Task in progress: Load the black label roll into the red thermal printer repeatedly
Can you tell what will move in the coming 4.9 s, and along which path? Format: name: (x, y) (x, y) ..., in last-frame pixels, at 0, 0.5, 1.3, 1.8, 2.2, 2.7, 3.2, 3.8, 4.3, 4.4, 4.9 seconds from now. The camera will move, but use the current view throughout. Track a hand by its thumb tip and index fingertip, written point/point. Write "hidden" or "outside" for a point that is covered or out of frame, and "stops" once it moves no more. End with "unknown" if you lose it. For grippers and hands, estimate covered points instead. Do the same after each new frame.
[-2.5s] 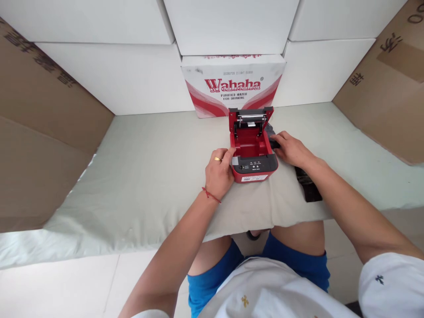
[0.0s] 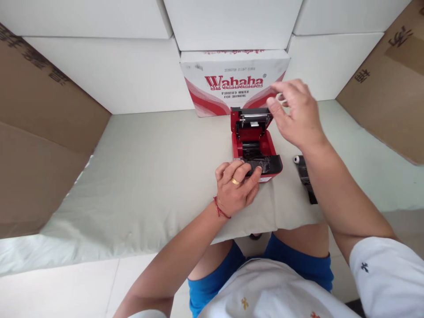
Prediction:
black label roll with shorter tail: (250, 152) (257, 161) (255, 166) (258, 165) (262, 163) (262, 160) (256, 143) (251, 151) (306, 159) (289, 173) (286, 187)
left hand: (255, 179)/(264, 169) (264, 178)/(269, 169) (258, 176)/(269, 173) (256, 176)/(259, 160) (233, 157)/(229, 135) (241, 162)/(231, 126) (241, 163)/(232, 127) (240, 164)/(231, 129) (212, 135)/(229, 130) (209, 133)/(227, 130) (208, 132)/(226, 132)
right hand: (267, 99)/(262, 95) (270, 143)/(259, 132) (267, 163)/(261, 152) (271, 164)/(264, 151) (275, 173)/(261, 165) (272, 171)/(261, 167) (268, 173)/(265, 175) (253, 149)/(250, 151) (297, 159)/(297, 158) (288, 169)/(287, 167) (304, 163)/(298, 156)

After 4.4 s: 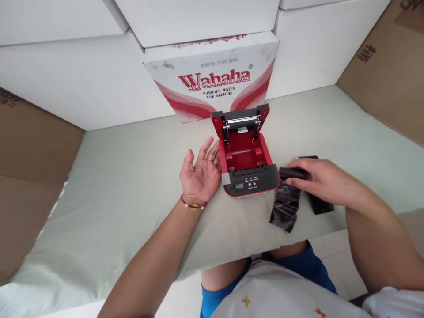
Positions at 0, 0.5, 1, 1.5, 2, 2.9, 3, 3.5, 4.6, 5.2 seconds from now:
black label roll with shorter tail: (289, 189) (287, 211) stops
black label roll with longer tail: (317, 193) (310, 173) (315, 193) (242, 168) (242, 167) (249, 180) (249, 179) (249, 179) (244, 165) (242, 166)
left hand: (191, 146)/(213, 138) (190, 145)/(212, 141) (224, 167)/(205, 179) (238, 199)/(237, 187) (249, 198)/(258, 192) (253, 198)/(263, 201) (253, 198)/(263, 201) (248, 201)/(257, 193) (228, 178)/(215, 140) (226, 177)/(214, 140)
right hand: (288, 178)/(286, 173) (306, 165)/(299, 156) (294, 186)/(285, 169) (249, 152)/(242, 148) (243, 146)/(236, 149) (271, 167)/(257, 168) (272, 168)/(257, 168) (271, 173)/(257, 166) (255, 165)/(248, 168) (245, 155)/(241, 151)

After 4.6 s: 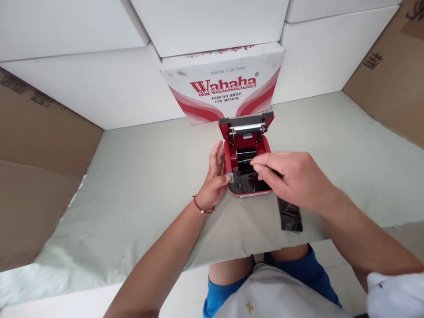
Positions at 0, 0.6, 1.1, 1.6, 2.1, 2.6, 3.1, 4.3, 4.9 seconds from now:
black label roll with shorter tail: (290, 215) (290, 215) (290, 215) (290, 201) (258, 184) (232, 164) (240, 163) (253, 179) (255, 178)
black label roll with longer tail: (247, 165) (244, 168) (314, 176) (327, 173) stops
left hand: (232, 177)/(221, 141) (230, 176)/(220, 141) (205, 152)/(222, 144) (210, 156)/(224, 149) (221, 178)/(219, 160) (256, 202)/(272, 190) (259, 205)/(280, 192) (253, 198)/(268, 190) (231, 176)/(217, 140)
right hand: (257, 165)/(251, 169) (249, 157)/(245, 152) (316, 163)/(317, 160) (287, 182)/(278, 177) (266, 160)/(253, 151) (250, 153)/(242, 148) (259, 129)/(249, 109) (275, 165)/(257, 166) (276, 189)/(261, 194)

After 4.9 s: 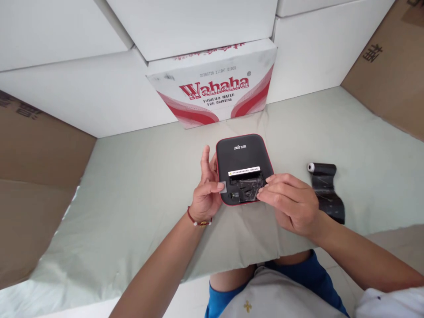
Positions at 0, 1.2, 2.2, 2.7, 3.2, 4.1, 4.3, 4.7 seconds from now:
red thermal printer with black lid: (244, 169) (247, 163) (248, 162) (246, 161) (247, 159) (246, 166) (246, 167) (244, 169)
black label roll with shorter tail: (248, 189) (261, 165) (280, 221) stops
black label roll with longer tail: (325, 184) (325, 184) (269, 174) (252, 171) (238, 169) (247, 186) stops
left hand: (225, 184)/(210, 145) (228, 184)/(218, 150) (226, 183)/(219, 150) (225, 191)/(213, 168) (247, 206)/(257, 196) (250, 206)/(262, 197) (233, 202)/(228, 181) (220, 183)/(214, 162)
right hand: (273, 197)/(256, 203) (274, 160)/(270, 151) unknown

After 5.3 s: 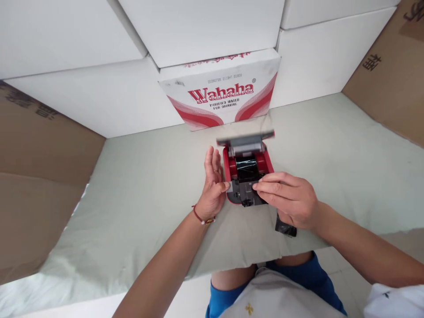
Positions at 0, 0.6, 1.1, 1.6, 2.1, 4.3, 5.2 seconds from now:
red thermal printer with black lid: (248, 170) (250, 163) (250, 164) (249, 164) (249, 161) (250, 171) (249, 164)
black label roll with shorter tail: (286, 227) (286, 227) (286, 227) (287, 205) (240, 174) (250, 178) (264, 173)
black label roll with longer tail: (248, 175) (246, 176) (327, 180) (315, 192) stops
left hand: (232, 183)/(211, 147) (230, 183)/(224, 152) (228, 179)/(224, 153) (228, 179)/(225, 153) (240, 207)/(234, 183) (232, 179)/(212, 146) (231, 179)/(224, 150)
right hand: (272, 197)/(253, 203) (239, 161)/(240, 163) (320, 165)/(313, 157) (290, 187)/(283, 182) (251, 161)/(242, 155) (288, 201)/(256, 199) (290, 160)/(286, 152)

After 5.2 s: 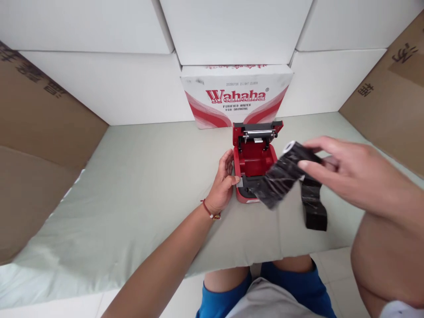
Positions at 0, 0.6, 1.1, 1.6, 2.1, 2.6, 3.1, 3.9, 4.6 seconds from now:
black label roll with shorter tail: (285, 168) (287, 212) stops
black label roll with longer tail: (313, 200) (313, 191) (331, 189) (297, 180) (252, 168) (253, 170) (264, 182) (261, 183) (252, 172)
left hand: (240, 176)/(234, 150) (240, 175)/(235, 151) (240, 176)/(235, 152) (235, 173)/(230, 155) (262, 207)/(277, 193) (263, 206)/(283, 190) (258, 204)/(270, 186) (240, 178)/(219, 142) (242, 179)/(232, 149)
right hand: (300, 162)/(295, 155) (315, 177)/(306, 173) (322, 180)/(314, 172) (297, 172)/(282, 163) (255, 158)/(250, 159) (267, 132)/(261, 119) (286, 175)/(265, 167) (290, 196)/(267, 192) (256, 160)/(253, 164)

